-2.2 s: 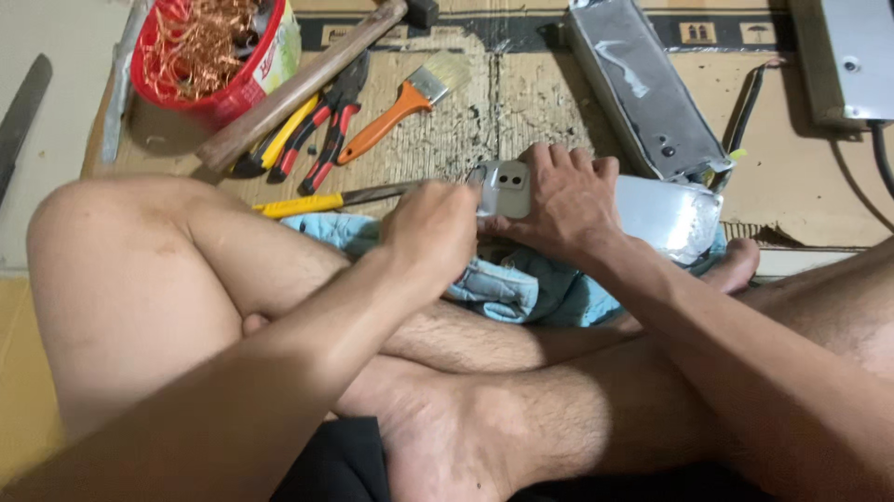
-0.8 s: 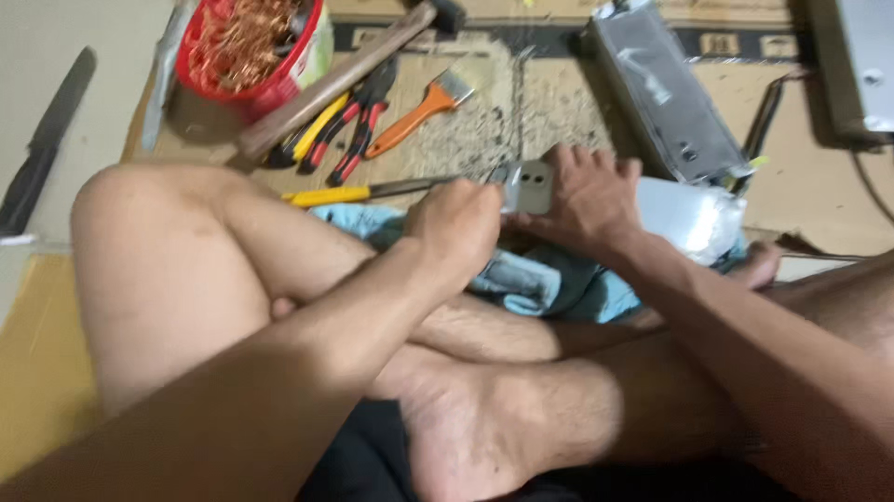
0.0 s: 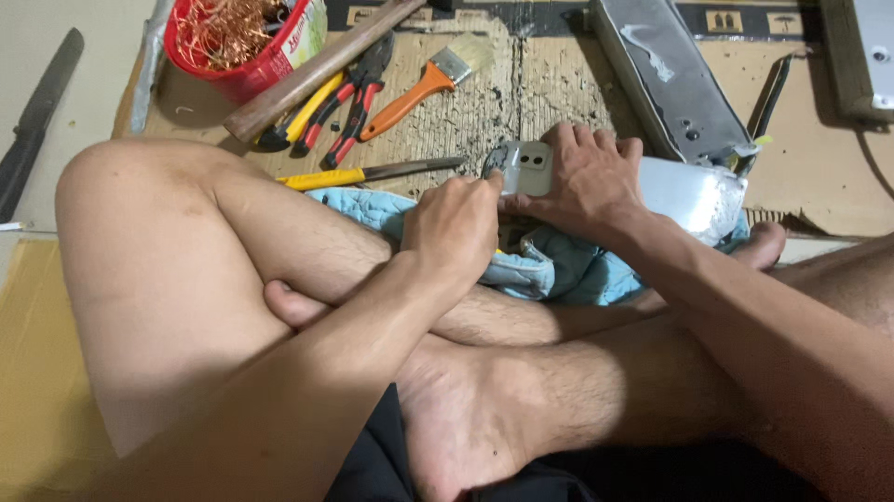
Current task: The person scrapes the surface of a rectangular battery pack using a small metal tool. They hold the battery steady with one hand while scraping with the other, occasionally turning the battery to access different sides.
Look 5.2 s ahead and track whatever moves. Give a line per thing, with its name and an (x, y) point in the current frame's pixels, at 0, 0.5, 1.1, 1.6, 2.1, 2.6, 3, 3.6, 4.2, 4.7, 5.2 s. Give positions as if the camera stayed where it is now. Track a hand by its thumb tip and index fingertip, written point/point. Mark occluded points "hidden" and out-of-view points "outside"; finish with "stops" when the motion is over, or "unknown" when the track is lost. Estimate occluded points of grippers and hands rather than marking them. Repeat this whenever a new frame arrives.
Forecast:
left hand: (482, 206)/(496, 182) (471, 200)/(495, 180) (477, 206)/(494, 181) (485, 211)/(502, 195) (489, 197)/(510, 184) (499, 203)/(510, 193) (490, 189)/(504, 173) (504, 167)/(500, 178) (497, 207)/(497, 181) (489, 193)/(501, 176) (474, 183)/(491, 176)

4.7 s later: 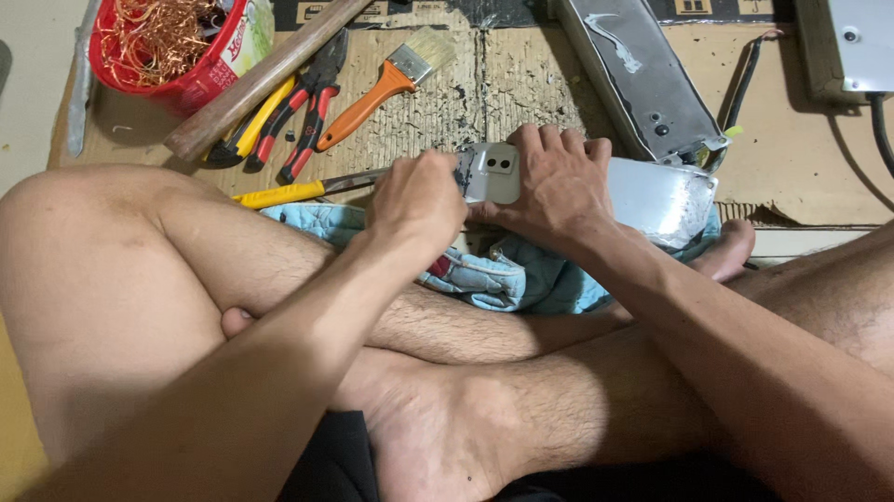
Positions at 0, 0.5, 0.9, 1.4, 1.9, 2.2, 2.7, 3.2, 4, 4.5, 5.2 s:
small metal scraping tool: (459, 164) (456, 161) (455, 162) (455, 163) hidden hidden hidden hidden (450, 190) (461, 192) (465, 183)
left hand: (453, 204)/(467, 183) (438, 193)/(456, 183) (442, 198)/(468, 191) (437, 194)/(459, 188) (449, 212)/(472, 197) (452, 219)/(462, 196) (462, 201)/(470, 197) (460, 197)/(463, 191) (434, 235)/(444, 201) (470, 242)/(466, 213) (452, 231)/(464, 194)

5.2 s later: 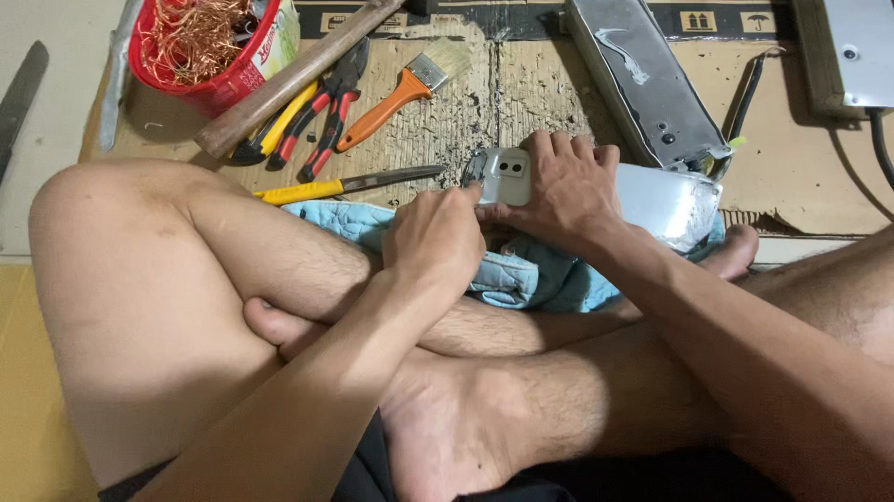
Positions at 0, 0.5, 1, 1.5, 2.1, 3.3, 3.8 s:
left hand: (463, 227)/(475, 193) (452, 226)/(468, 189) (449, 217)/(469, 184) (463, 214)/(479, 188) (452, 197)/(477, 176) (472, 208)/(490, 198) (468, 202)/(486, 183)

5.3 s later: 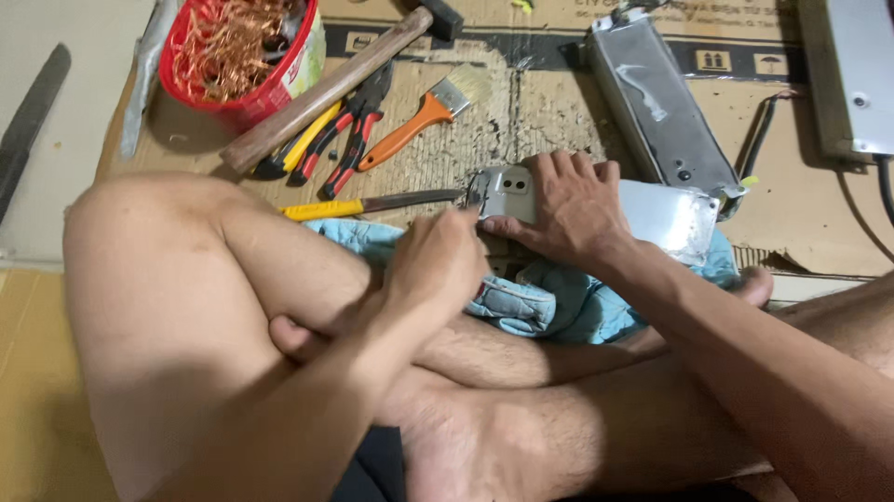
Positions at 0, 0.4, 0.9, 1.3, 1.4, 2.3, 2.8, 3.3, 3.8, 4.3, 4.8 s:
small metal scraping tool: (475, 206) (479, 207) (483, 207) (479, 215) (479, 216) hidden hidden (474, 183) (478, 179) (489, 184) (478, 185)
left hand: (475, 251)/(484, 235) (469, 245)/(477, 235) (460, 251)/(480, 211) (477, 241)/(480, 211) (472, 267)/(480, 229) (452, 242)/(462, 213) (415, 186)/(400, 176) (444, 209)/(466, 197) (468, 221)/(486, 202) (478, 206)/(492, 198) (473, 219)/(486, 205)
right hand: (486, 226)/(534, 175) (488, 236)/(530, 168) (492, 230)/(536, 168) (491, 237)/(531, 175) (492, 234)/(535, 170) (499, 238)/(532, 171) (489, 223)/(535, 161) (488, 215)/(537, 159) (489, 215)/(537, 160) (493, 213)/(544, 158) (487, 209)/(540, 163)

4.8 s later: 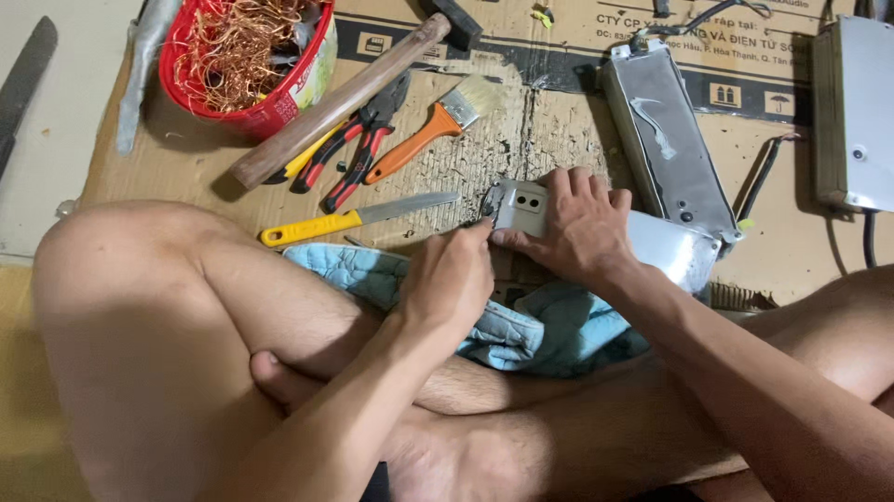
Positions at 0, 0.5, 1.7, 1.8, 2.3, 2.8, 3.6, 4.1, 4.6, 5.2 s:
left hand: (483, 255)/(495, 237) (482, 250)/(494, 217) (485, 249)/(496, 235) (481, 238)/(499, 235) (491, 234)/(501, 227) (497, 249)/(505, 235) (484, 236)/(497, 227) (482, 244)/(496, 232) (480, 254)/(493, 227) (491, 234)/(486, 210)

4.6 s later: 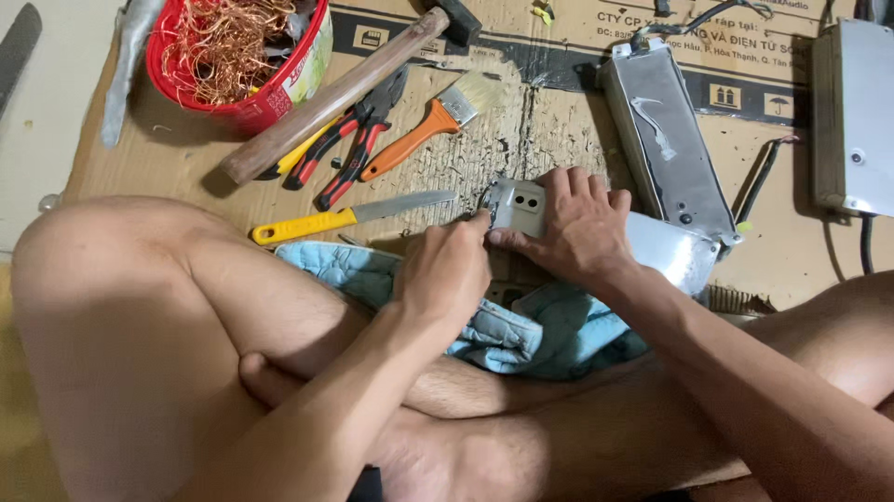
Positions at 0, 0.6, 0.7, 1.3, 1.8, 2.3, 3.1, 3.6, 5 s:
small metal scraping tool: (487, 209) (487, 207) (487, 207) hidden hidden hidden (478, 216) (479, 232) (481, 235)
left hand: (478, 255)/(491, 227) (489, 234)/(484, 210) (488, 246)/(490, 222) (495, 236)/(490, 229) (488, 240)/(482, 240) (488, 227)/(479, 231) (474, 265)/(470, 225) (463, 272)/(476, 244) (450, 263)/(472, 246)

